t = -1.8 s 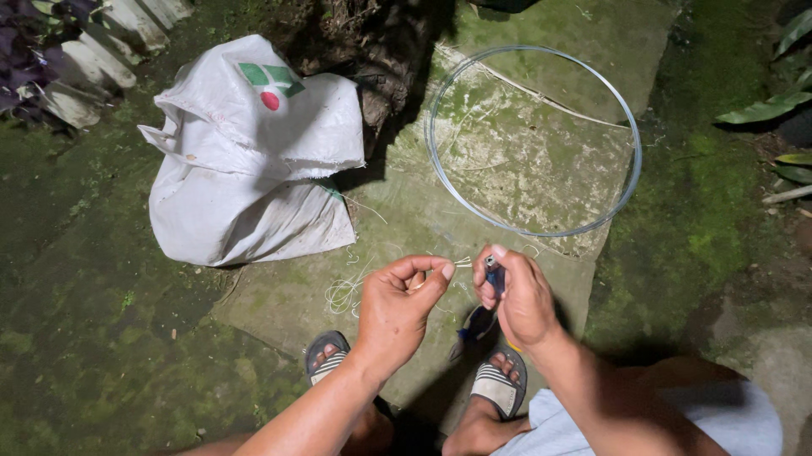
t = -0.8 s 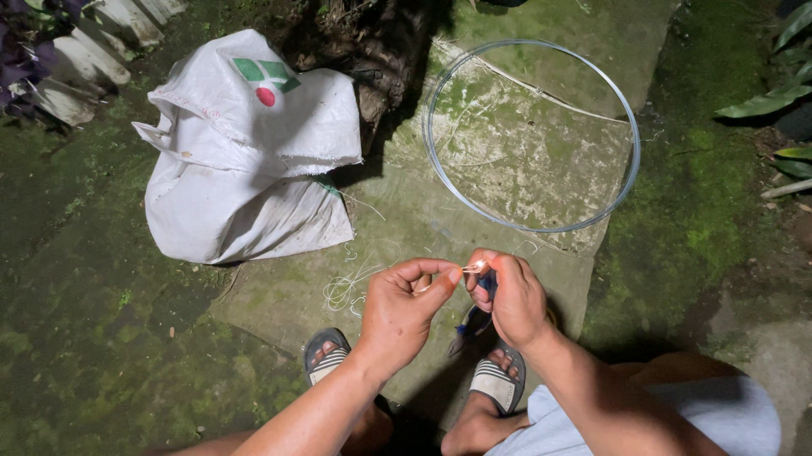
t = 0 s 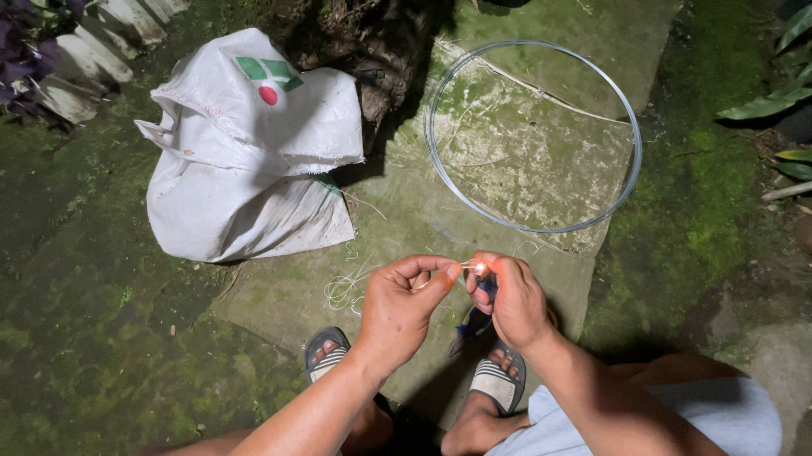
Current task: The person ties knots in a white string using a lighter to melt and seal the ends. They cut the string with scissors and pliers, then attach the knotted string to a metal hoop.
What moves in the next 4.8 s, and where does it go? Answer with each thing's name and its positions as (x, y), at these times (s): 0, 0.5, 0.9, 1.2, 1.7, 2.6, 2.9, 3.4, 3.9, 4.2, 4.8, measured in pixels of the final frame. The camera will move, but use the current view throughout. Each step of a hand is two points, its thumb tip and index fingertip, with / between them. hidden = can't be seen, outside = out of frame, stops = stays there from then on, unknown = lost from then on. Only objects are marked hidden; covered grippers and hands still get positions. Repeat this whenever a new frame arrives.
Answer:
blue lighter: (487, 282) (504, 219) (470, 233) (441, 246) stops
knotted white string: (463, 266) (460, 257) (452, 250) (449, 246) (450, 250) (451, 249) (450, 248) (451, 251) (454, 255) (457, 258) (463, 261)
left hand: (453, 272)/(455, 271) (451, 266)/(455, 264) (443, 260)/(448, 256) (439, 255)/(445, 252) (442, 258)/(450, 254) (440, 258)/(447, 254) (440, 258)/(447, 255) (442, 260)/(447, 258) (445, 261)/(451, 257) (449, 266)/(456, 264) (453, 269)/(460, 272)
right hand: (495, 256)/(475, 276) (498, 225)/(496, 221) (474, 250)/(480, 239) (461, 256)/(451, 247) (461, 258)/(455, 248) (462, 256)/(456, 249) (462, 257)/(458, 250) (462, 256)/(458, 250) (467, 256)/(463, 252) (470, 256)/(465, 252) (506, 226)/(491, 221)

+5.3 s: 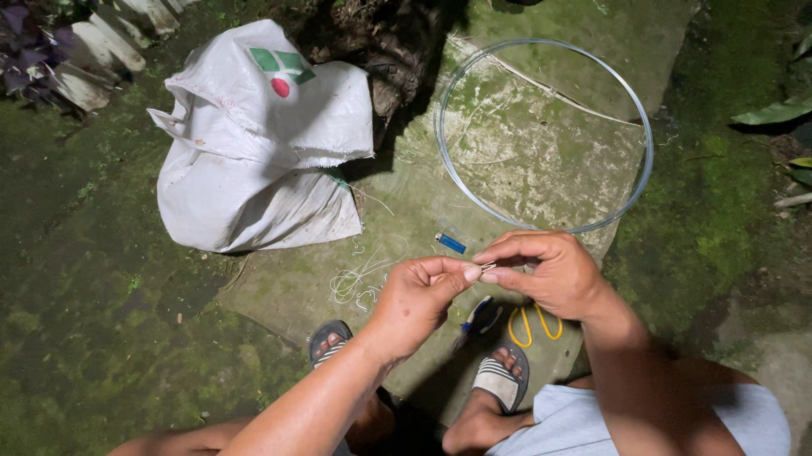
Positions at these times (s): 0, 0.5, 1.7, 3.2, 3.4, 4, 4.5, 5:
knotted white string: (485, 267) (478, 263) (400, 293) (430, 221) (436, 227) (466, 261) stops
left hand: (473, 273)/(479, 278) (468, 264)/(476, 272) (354, 221)/(372, 224) (432, 235)/(450, 249) (436, 242)/(451, 259) (462, 273)/(470, 292) (459, 266)/(461, 262) (460, 271)/(461, 278)
right hand: (494, 277)/(482, 262) (490, 264)/(486, 257) (455, 337)/(451, 332) (477, 347)/(473, 343) (496, 288)/(496, 280) (472, 266)/(459, 259) (478, 251)/(471, 253) (476, 253)/(472, 258)

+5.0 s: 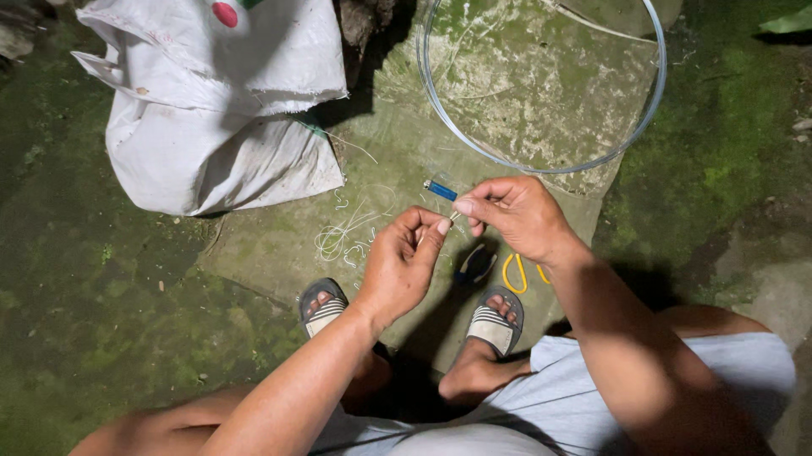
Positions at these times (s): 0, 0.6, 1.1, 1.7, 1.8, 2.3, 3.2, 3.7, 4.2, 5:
knotted white string: (453, 218) (453, 212) (454, 192) (439, 179) (435, 177) (420, 168) (442, 202) (439, 204) (435, 196) (464, 222)
yellow-handled scissors: (523, 266) (523, 266) (517, 236) (517, 248) (518, 243) hidden (452, 270) (456, 257) (455, 257) (603, 151)
left hand: (444, 228)/(446, 236) (442, 228)/(445, 234) (442, 210)/(446, 219) (426, 196)/(431, 202) (423, 194)/(430, 198) (409, 186)/(416, 193) (435, 211)/(440, 217) (431, 207)/(437, 213) (429, 205)/(430, 212) (449, 233)/(445, 231)
right hand: (462, 206)/(458, 212) (515, 244)/(530, 245) (519, 265)/(530, 257) (514, 262)/(528, 267) (519, 257)/(532, 260) (488, 237)/(486, 226) (465, 267)/(459, 267) (462, 265)/(462, 273) (461, 269)/(460, 278) (480, 213)/(494, 202)

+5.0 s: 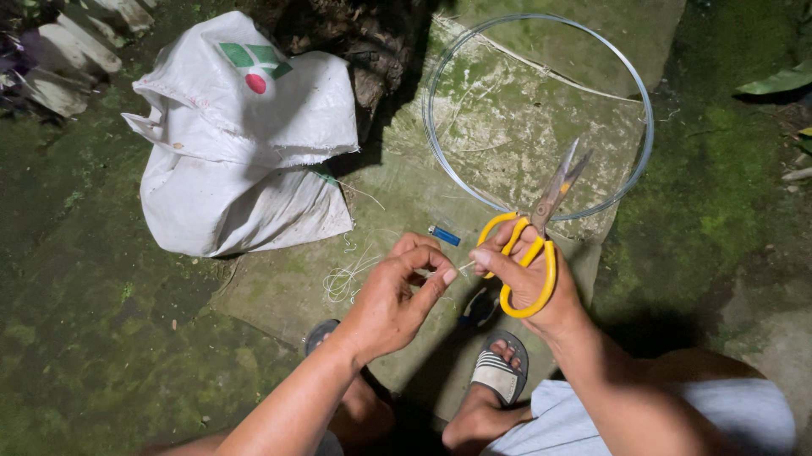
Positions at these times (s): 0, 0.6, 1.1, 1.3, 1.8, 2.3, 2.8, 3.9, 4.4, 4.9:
knotted white string: (464, 266) (456, 271) (434, 240) (429, 237) (430, 240) (438, 245) (438, 246) (458, 303) (441, 276) (427, 248)
yellow-handled scissors: hidden (546, 227) (484, 304) (459, 321) (443, 322) (456, 305) (457, 303) (516, 272) (515, 291) (515, 291)
left hand: (450, 276)/(446, 274) (443, 273)/(454, 276) (422, 247)/(429, 248) (415, 242)/(425, 242) (419, 247)/(428, 250) (428, 250)/(435, 252) (427, 250)/(435, 252) (450, 300)/(453, 310) (434, 279)/(437, 285) (419, 250)/(428, 259)
right hand: (480, 257)/(493, 247) (474, 260)/(481, 256) (478, 313)/(474, 319) (465, 331)/(467, 340) (461, 324)/(467, 344) (460, 313)/(458, 334) (459, 308)/(462, 336) (510, 277)/(531, 279) (519, 279)/(520, 276) (457, 240)/(454, 229)

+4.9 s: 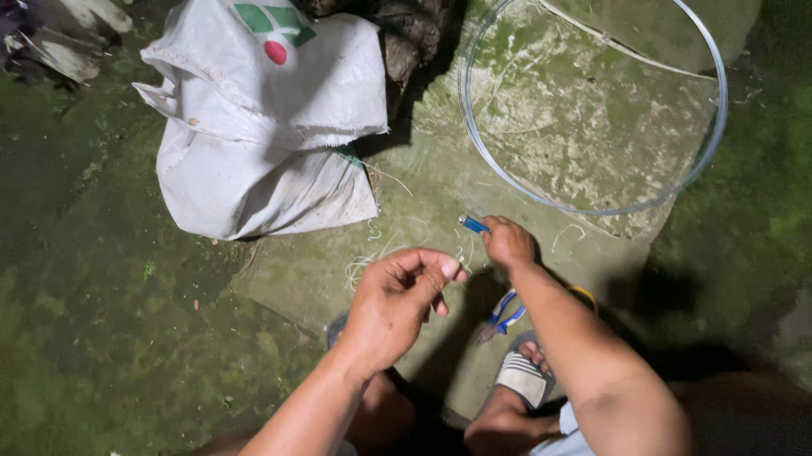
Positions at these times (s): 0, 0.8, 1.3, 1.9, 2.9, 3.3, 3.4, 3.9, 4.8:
blue lighter: (475, 225) hidden outside hidden outside outside outside outside outside
knotted white string: (461, 261) (478, 264) (500, 288) (496, 287) (496, 282) stops
left hand: (451, 264)/(460, 273) (467, 270)/(474, 271) (486, 301)/(494, 297) (481, 303)/(492, 299) (484, 298)/(490, 294) (482, 294)/(488, 294) (483, 294)/(489, 294) (479, 290)/(487, 288) (483, 297)/(487, 293)
right hand: (486, 233)/(483, 221) (493, 207)/(490, 202) (507, 294)/(495, 277) (512, 282)/(504, 277) stops

